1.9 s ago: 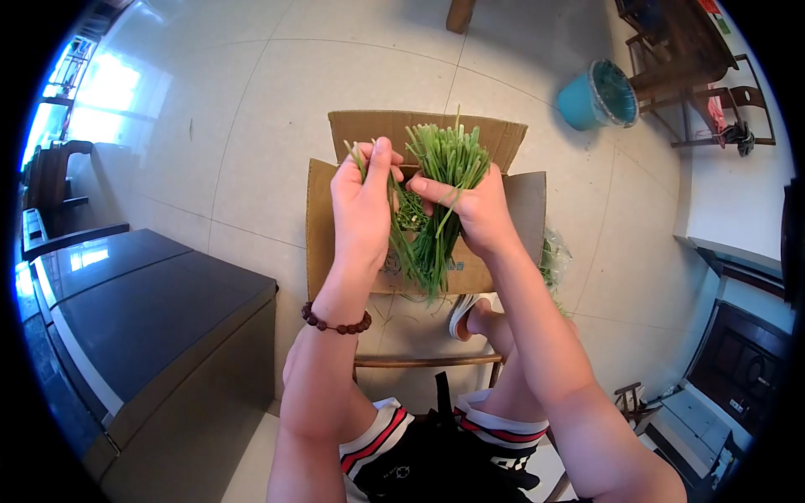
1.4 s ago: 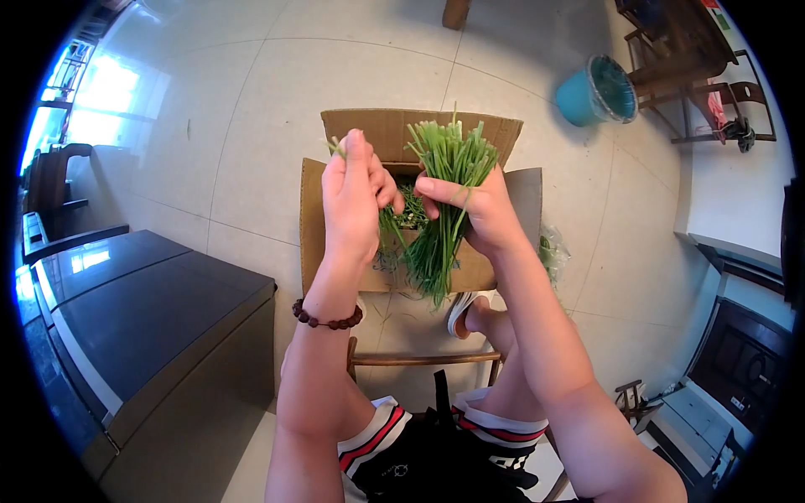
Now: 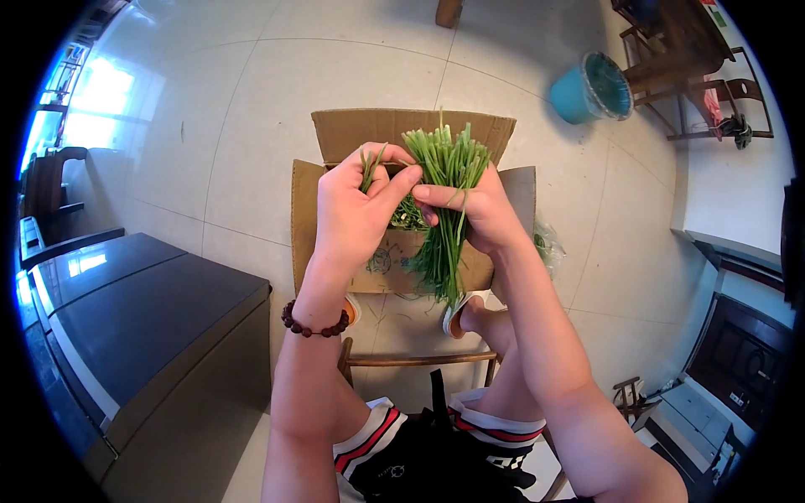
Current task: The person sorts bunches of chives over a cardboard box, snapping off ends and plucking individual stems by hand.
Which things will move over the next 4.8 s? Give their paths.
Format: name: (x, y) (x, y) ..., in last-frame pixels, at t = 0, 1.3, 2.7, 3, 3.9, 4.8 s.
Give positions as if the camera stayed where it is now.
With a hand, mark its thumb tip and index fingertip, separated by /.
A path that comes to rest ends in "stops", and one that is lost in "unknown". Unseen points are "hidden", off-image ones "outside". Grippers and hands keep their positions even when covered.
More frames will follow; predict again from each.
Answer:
large bunch of green chives: (449, 195) (446, 200) (462, 193) (520, 180) (451, 191) (451, 193)
small bunch of green chives: (366, 189) (370, 210) (317, 195) (290, 193) (380, 196) (361, 196)
left hand: (411, 172)/(405, 164) (357, 132)/(377, 153) (285, 134)/(296, 137) (246, 141)/(259, 135) (374, 141)/(388, 151) (374, 143)/(378, 155)
right hand: (418, 189)/(418, 171) (419, 198)/(420, 182) (433, 198)/(442, 184) (491, 162)/(503, 156) (421, 183)/(426, 169) (421, 179)/(428, 176)

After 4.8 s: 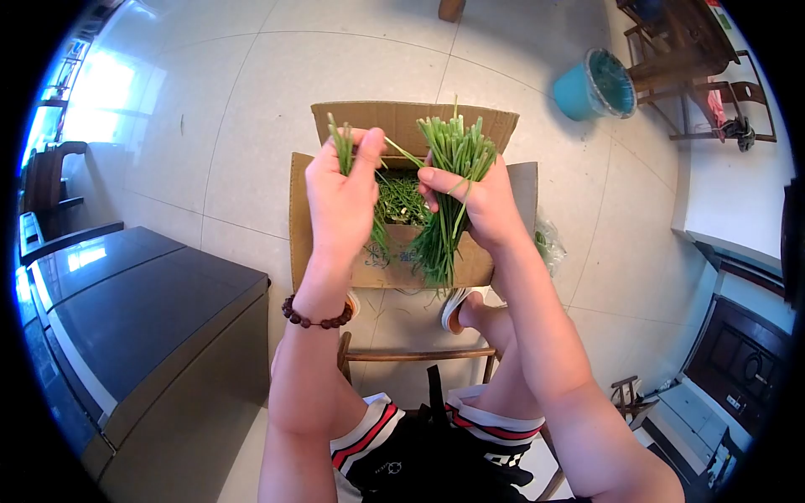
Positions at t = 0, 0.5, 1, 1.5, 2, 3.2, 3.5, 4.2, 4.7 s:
large bunch of green chives: (453, 186) (447, 188) (445, 190) (451, 191) (498, 173) (497, 180) (524, 175) (448, 187) (454, 182)
small bunch of green chives: (361, 189) (371, 192) (358, 195) (340, 193) (316, 200) (308, 195) (280, 197) (381, 206) (381, 196)
left hand: (375, 134)/(379, 147) (395, 144)/(404, 154) (368, 131)/(368, 157) (344, 126)/(345, 131) (292, 123)/(304, 124) (276, 125)/(288, 127) (211, 151)/(227, 142) (405, 148)/(414, 158) (410, 161)/(406, 172)
right hand: (423, 172)/(429, 169) (418, 174)/(416, 160) (415, 182)/(421, 173) (418, 185)/(422, 166) (470, 155)/(479, 152) (469, 171)/(477, 159) (499, 154)/(507, 149) (414, 176)/(417, 158) (423, 168)/(432, 157)

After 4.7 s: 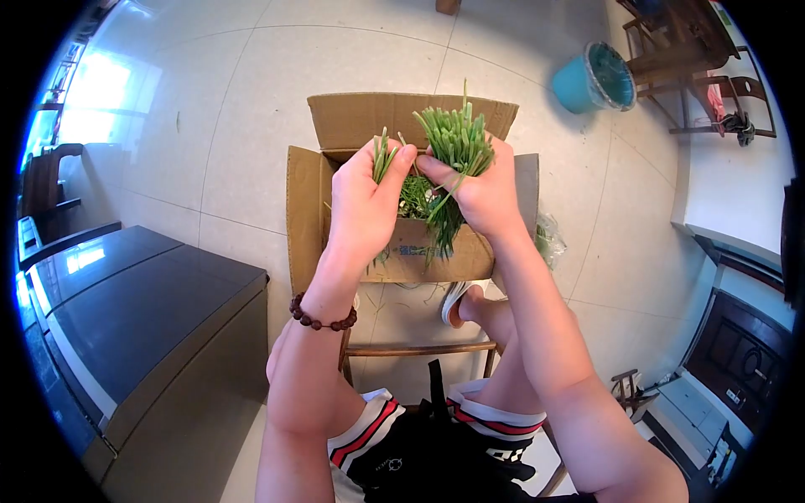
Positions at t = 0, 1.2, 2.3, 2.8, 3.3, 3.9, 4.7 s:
large bunch of green chives: (455, 174) (447, 182) (509, 160) (508, 160) (436, 180) (445, 178) (445, 179)
small bunch of green chives: (380, 189) (367, 199) (320, 195) (300, 195) (370, 200) (381, 194) (399, 198)
left hand: (410, 152)/(406, 164) (393, 140)/(398, 140) (304, 120)/(313, 119) (280, 129)/(289, 131) (393, 141)/(400, 154) (397, 138)/(407, 153) (361, 127)/(410, 158)
right hand: (423, 159)/(432, 148) (413, 175)/(414, 155) (487, 127)/(494, 129) (482, 129)/(488, 131) (403, 170)/(405, 149) (408, 172)/(417, 151) (409, 171)/(415, 150)

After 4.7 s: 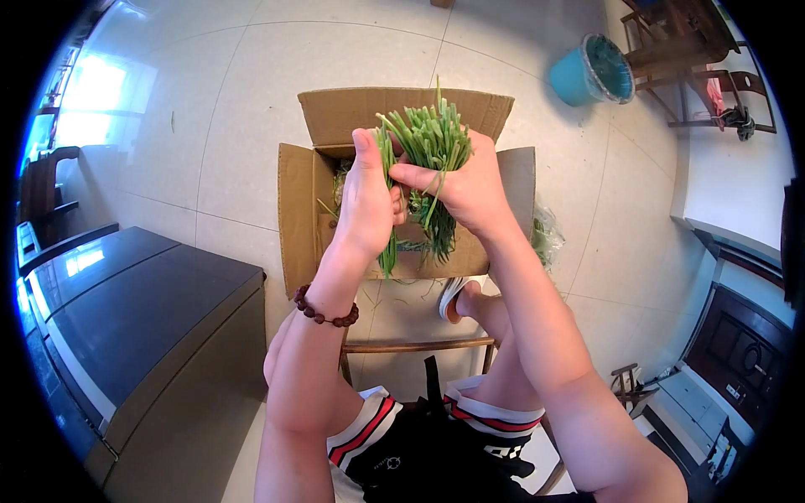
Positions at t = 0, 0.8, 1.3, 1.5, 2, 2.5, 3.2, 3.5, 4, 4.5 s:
large bunch of green chives: (436, 175) (451, 173) (449, 173) (453, 170) (479, 161) (492, 158) (446, 180) (449, 179) (510, 159) (429, 179)
small bunch of green chives: (389, 195) (356, 196) (348, 196) (327, 191) (322, 189) (310, 175) (367, 189) (354, 185) (310, 188) (359, 191)
left hand: (348, 123)/(400, 154) (386, 133)/(383, 131) (367, 123)/(371, 124) (309, 115)/(314, 116) (319, 116)/(333, 115) (272, 108)/(297, 138) (390, 129)/(396, 132) (349, 111)/(360, 112) (306, 114)/(319, 120) (373, 130)/(385, 136)
right hand: (399, 167)/(405, 145) (411, 163)/(419, 149) (408, 167)/(414, 149) (416, 164)/(425, 151) (445, 142)/(452, 137) (461, 132)/(468, 126) (411, 172)/(412, 158) (415, 168)/(418, 159) (482, 126)/(485, 125) (391, 165)/(392, 151)

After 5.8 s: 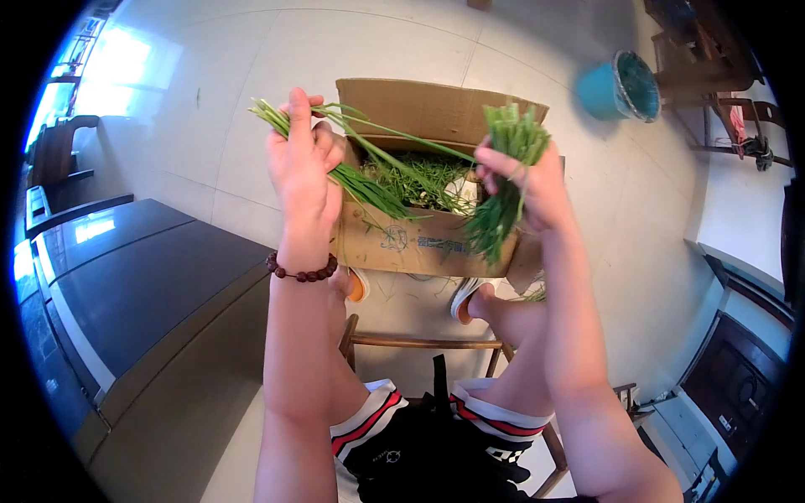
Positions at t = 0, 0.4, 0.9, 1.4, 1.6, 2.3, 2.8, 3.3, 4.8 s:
large bunch of green chives: (509, 172) (494, 171) (488, 169) (520, 164) (498, 167) (464, 185) (474, 185) (533, 168) (473, 184)
small bunch of green chives: (330, 167) (390, 182) (401, 182) (389, 187) (389, 189) (394, 181) (385, 176) (339, 171) (373, 180)
left hand: (296, 90)/(321, 104) (407, 118)/(418, 136) (448, 144)/(444, 139) (426, 148)/(431, 149) (410, 131)/(421, 136) (416, 119)/(425, 134) (401, 115)/(412, 119) (316, 100)/(326, 97) (372, 104)/(383, 108)
right hand: (481, 153)/(487, 148) (462, 152)/(465, 148) (453, 148)/(454, 146) (494, 125)/(494, 125) (466, 140)/(467, 137) (429, 168)/(436, 169) (439, 165)/(444, 164) (511, 131)/(514, 134) (441, 164)/(443, 164)

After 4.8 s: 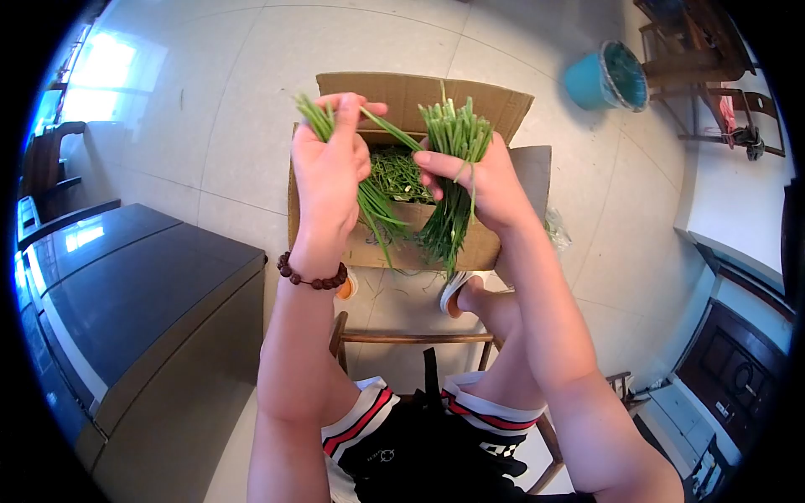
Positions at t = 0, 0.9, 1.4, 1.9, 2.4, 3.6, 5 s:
large bunch of green chives: (455, 175) (451, 174) (457, 175) (519, 165) (462, 170) (455, 178) (467, 175)
small bunch of green chives: (352, 174) (360, 169) (384, 175) (314, 174) (370, 178) (377, 173) (366, 184)
left hand: (349, 96)/(361, 100) (346, 94)/(363, 114) (404, 115)/(409, 119) (288, 98)/(301, 92) (377, 106)/(390, 109) (391, 111)/(399, 118) (380, 111)/(384, 116)
right hand: (421, 156)/(424, 155) (413, 152)/(421, 155) (420, 159)/(423, 158) (496, 138)/(497, 139) (422, 153)/(427, 153) (419, 162)/(426, 165) (433, 160)/(437, 159)

